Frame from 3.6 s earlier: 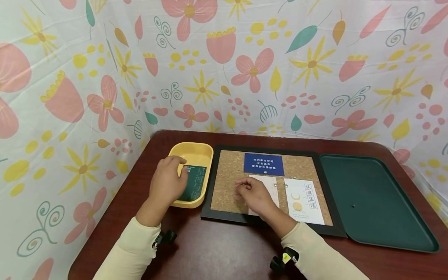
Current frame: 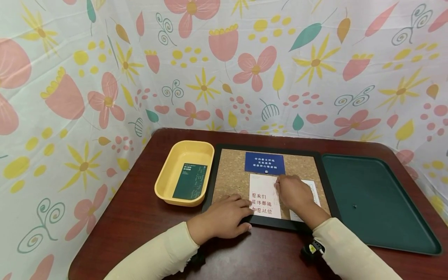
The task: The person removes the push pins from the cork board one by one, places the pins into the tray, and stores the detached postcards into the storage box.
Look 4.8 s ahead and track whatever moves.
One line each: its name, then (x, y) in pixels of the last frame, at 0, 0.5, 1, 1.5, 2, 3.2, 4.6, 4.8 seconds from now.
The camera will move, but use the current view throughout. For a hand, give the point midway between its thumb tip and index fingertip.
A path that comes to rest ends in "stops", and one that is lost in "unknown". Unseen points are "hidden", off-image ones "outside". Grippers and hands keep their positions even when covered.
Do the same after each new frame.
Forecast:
right hand: (285, 186) (285, 184) (286, 182) (290, 182) (290, 183) (308, 183) (325, 186) (328, 189)

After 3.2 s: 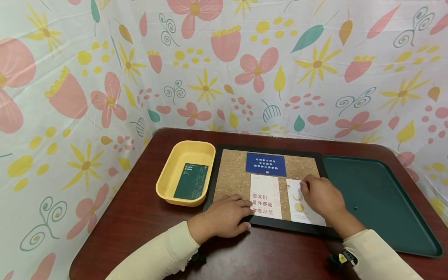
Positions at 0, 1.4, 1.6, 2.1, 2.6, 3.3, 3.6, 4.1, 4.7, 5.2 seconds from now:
right hand: (309, 184) (326, 188) (329, 190) (337, 192) (343, 194) (347, 196) (343, 196) (330, 196) (311, 199) (294, 204)

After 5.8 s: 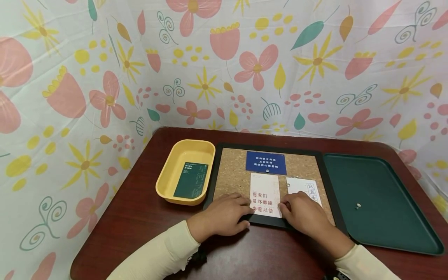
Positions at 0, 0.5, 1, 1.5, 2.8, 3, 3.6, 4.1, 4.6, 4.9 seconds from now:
left hand: (259, 218) (259, 218) (259, 218) (259, 218) (255, 213) (253, 209) (233, 179) (212, 170) (192, 164) (182, 165)
right hand: (288, 207) (287, 207) (288, 202) (287, 202) (288, 198) stops

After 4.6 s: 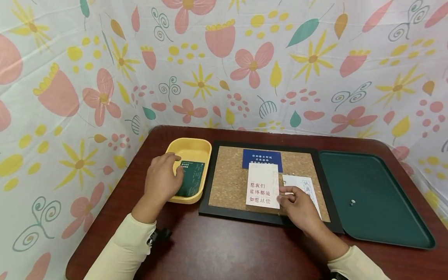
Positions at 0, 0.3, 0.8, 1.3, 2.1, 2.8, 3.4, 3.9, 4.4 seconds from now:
pink postcard with red text: (262, 185) (263, 185) (261, 186) (258, 184) (252, 182) (243, 180) (237, 179) (230, 178) (224, 176)
left hand: (188, 163) (178, 164) (169, 165) (166, 168) stops
right hand: (286, 193) (285, 193) (284, 193) (281, 192) (275, 189) (266, 188) (259, 187) (252, 186) (247, 184)

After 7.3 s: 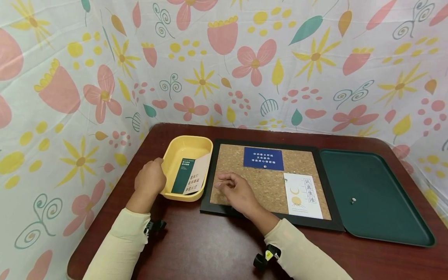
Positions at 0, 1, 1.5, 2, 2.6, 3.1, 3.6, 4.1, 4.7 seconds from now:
left hand: (168, 166) (178, 160) (201, 163) (227, 176) (248, 194) (261, 206) (273, 216) (285, 223) (296, 227)
right hand: (225, 182) (240, 184) (251, 184) (262, 184) (276, 184) (291, 182) (296, 180) (295, 181) (293, 181)

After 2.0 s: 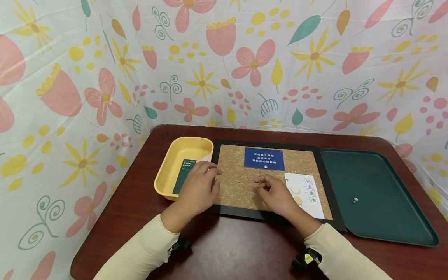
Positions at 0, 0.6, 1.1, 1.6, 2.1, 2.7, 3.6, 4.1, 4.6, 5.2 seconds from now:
left hand: (227, 176) (248, 194) (262, 206) (274, 216) (286, 223) (298, 227) stops
right hand: (263, 184) (277, 184) (291, 181) (297, 180) (296, 181) (294, 181) (295, 183) (296, 183) (300, 181) (304, 181)

